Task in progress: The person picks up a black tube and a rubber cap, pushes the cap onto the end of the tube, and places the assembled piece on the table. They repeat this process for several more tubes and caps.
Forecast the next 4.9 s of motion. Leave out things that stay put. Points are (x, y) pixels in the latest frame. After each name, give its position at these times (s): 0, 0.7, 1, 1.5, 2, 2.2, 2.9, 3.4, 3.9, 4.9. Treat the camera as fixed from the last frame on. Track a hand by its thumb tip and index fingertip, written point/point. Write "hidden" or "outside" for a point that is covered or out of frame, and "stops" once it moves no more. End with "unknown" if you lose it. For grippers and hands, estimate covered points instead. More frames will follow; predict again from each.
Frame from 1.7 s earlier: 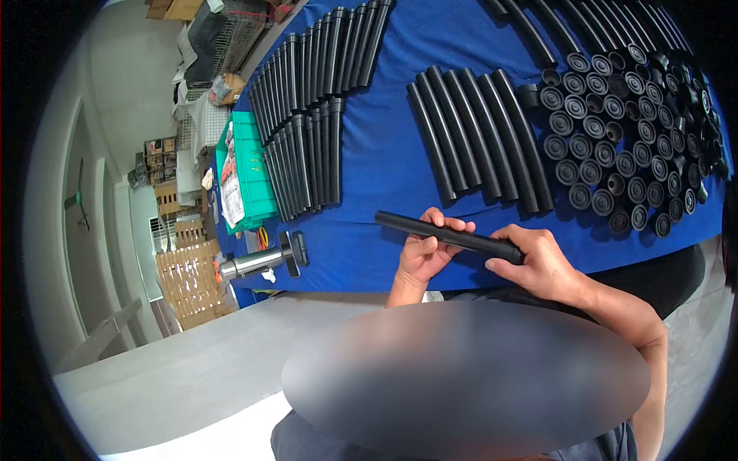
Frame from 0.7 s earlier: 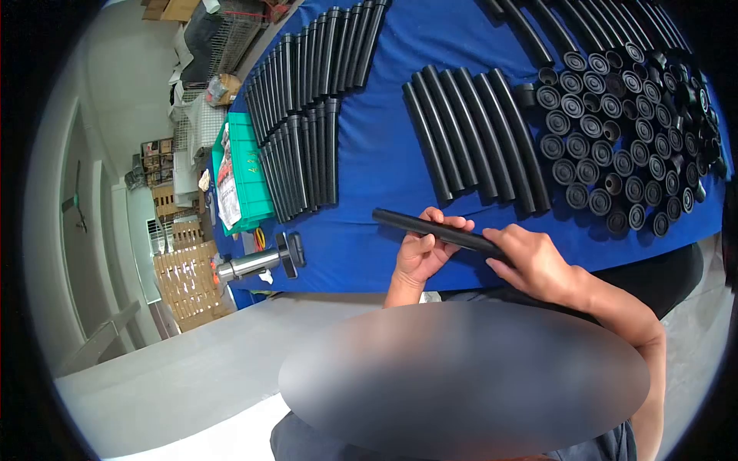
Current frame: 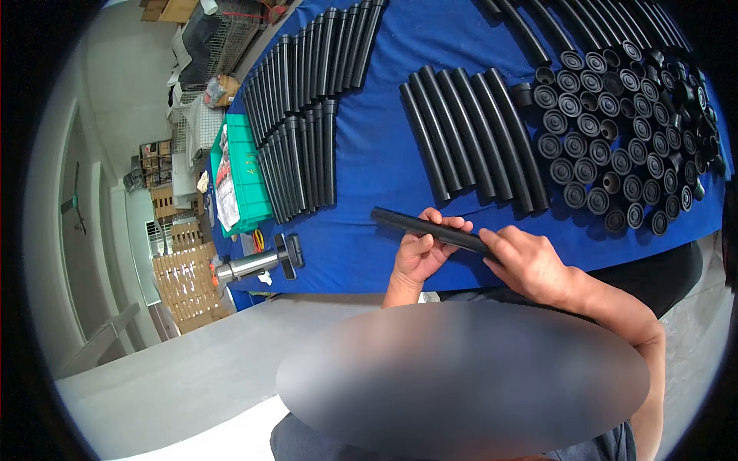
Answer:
black tube with rubber end cap: (445, 234) (445, 234) (444, 234) (444, 236) (451, 238) (450, 239) (455, 238) (454, 238) (460, 240) (426, 231)

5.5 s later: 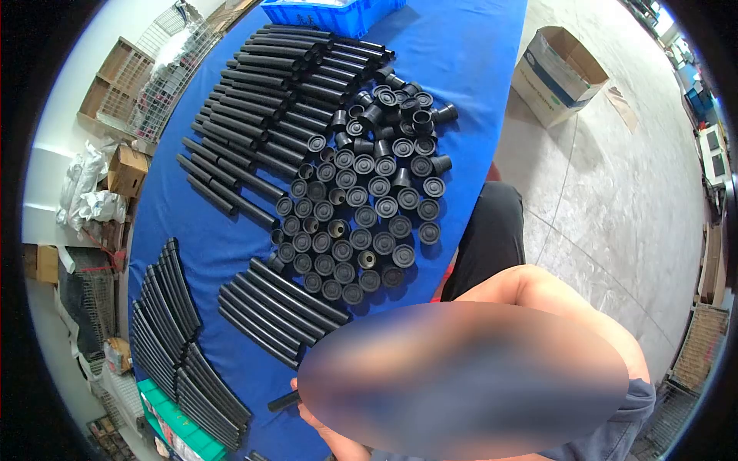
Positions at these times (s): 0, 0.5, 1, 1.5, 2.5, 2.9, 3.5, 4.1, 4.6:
black tube with rubber end cap: (293, 399) (289, 402) (291, 401) (291, 401) (323, 400) (222, 385) (213, 368) (222, 379) (222, 379)
left hand: (307, 399)/(296, 384) (310, 401)/(297, 387) (310, 400)/(298, 387) (310, 400)/(299, 385) (335, 404)/(320, 390) (235, 394)/(223, 391) (218, 367)/(207, 368) (217, 349)/(205, 349) (248, 343)/(230, 334)
right hand: (352, 385)/(340, 371) (350, 387)/(345, 372) (349, 388)/(340, 372) (349, 386)/(343, 373) (348, 388)/(341, 376) (360, 403)/(338, 376) (359, 396)/(342, 375) (362, 393)/(349, 376) (368, 395)/(356, 380)

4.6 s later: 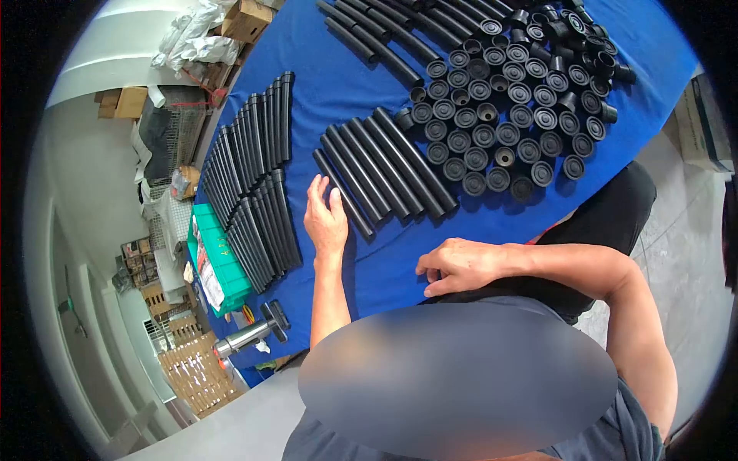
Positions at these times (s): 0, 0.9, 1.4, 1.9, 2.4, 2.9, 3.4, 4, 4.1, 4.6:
black tube: (345, 194) (345, 194) (345, 194) (345, 194) (345, 194) (345, 194) (345, 194) (359, 247) (368, 262) (406, 289)
black rubber cap: (405, 118) (405, 118) (405, 118) (403, 116) (360, 124) (378, 231) (411, 239) stops
left hand: (333, 190)/(319, 176) (328, 216)/(314, 213) (360, 141)/(348, 127) (407, 127)/(400, 93) (366, 132)/(350, 110) (394, 232)/(376, 218) (421, 250)/(400, 228) (354, 232)/(349, 220) (362, 248)/(358, 243) (394, 284)/(385, 278)

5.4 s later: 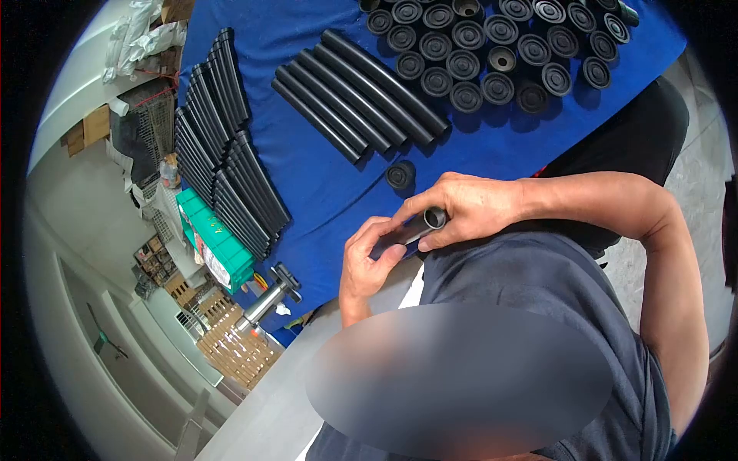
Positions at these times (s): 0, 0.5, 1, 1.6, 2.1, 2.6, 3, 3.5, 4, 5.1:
black tube: (408, 232) (406, 231) (356, 241) (383, 227) (390, 228) (393, 228) (390, 238) (358, 248) (356, 241) (319, 240)
black rubber cap: (400, 175) (400, 175) (400, 175) (400, 175) (400, 175) (400, 175) (400, 175) (392, 170) (408, 207) (419, 182)
left hand: (410, 248)/(397, 226) (400, 247)/(398, 224) (381, 258)/(374, 231) (387, 253)/(404, 254) (399, 234)/(386, 216) (397, 243)/(386, 213) (407, 233)/(392, 219) (377, 228)/(361, 218) (382, 220)/(354, 198) (364, 220)/(353, 201)
right hand: (425, 254)/(393, 228) (423, 250)/(393, 228) (425, 260)/(407, 225) (428, 232)/(403, 212) (417, 245)/(386, 218) (411, 241)/(387, 209) (436, 228)/(410, 211) (412, 198)/(394, 182) (403, 235)/(379, 206) (415, 206)/(396, 180)

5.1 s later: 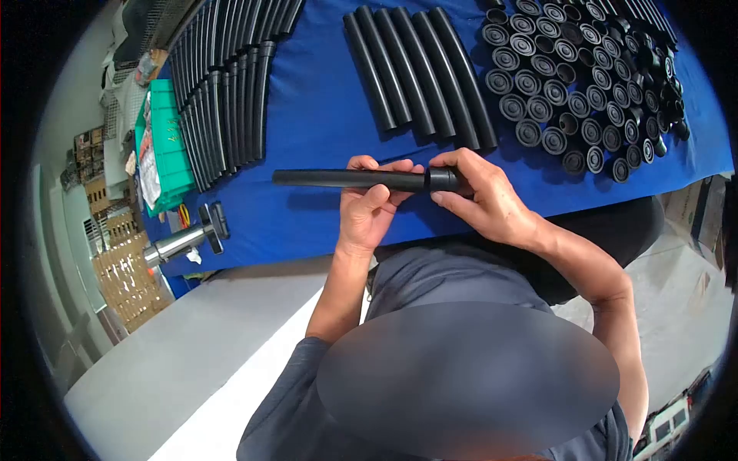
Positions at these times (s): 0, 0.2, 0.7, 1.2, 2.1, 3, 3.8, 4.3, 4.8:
black tube: (360, 179) (355, 178) (354, 177) (355, 177) (381, 183) (384, 188) (365, 185) (314, 179) (350, 173)
black rubber cap: (444, 179) (438, 182) (441, 185) (440, 188) (456, 190) hidden hidden hidden hidden
left hand: (380, 187)/(374, 163) (382, 187)/(372, 160) (391, 182)/(380, 163) (389, 182)/(379, 164) (351, 193)/(358, 171) (358, 203)/(350, 182) (352, 193)/(353, 176) (359, 199)/(356, 180) (354, 187)/(361, 164)
right hand: (441, 197)/(434, 165) (437, 199)/(429, 168) (436, 200)/(430, 170) (433, 202)/(429, 171) (441, 206)/(442, 181) (435, 215)/(446, 194) (434, 217)/(444, 196) (431, 215)/(435, 191) (434, 220)/(430, 185)

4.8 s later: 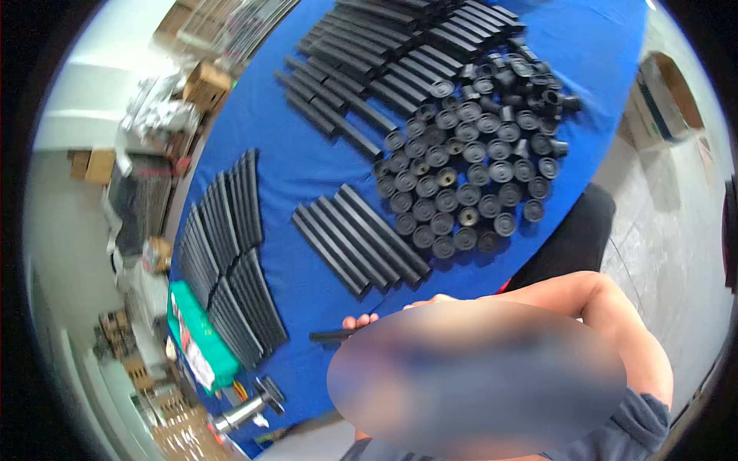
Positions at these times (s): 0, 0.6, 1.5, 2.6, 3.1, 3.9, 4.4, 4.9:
black tube: (344, 335) (364, 331) (361, 332) (361, 329) (361, 332) (367, 331) stops

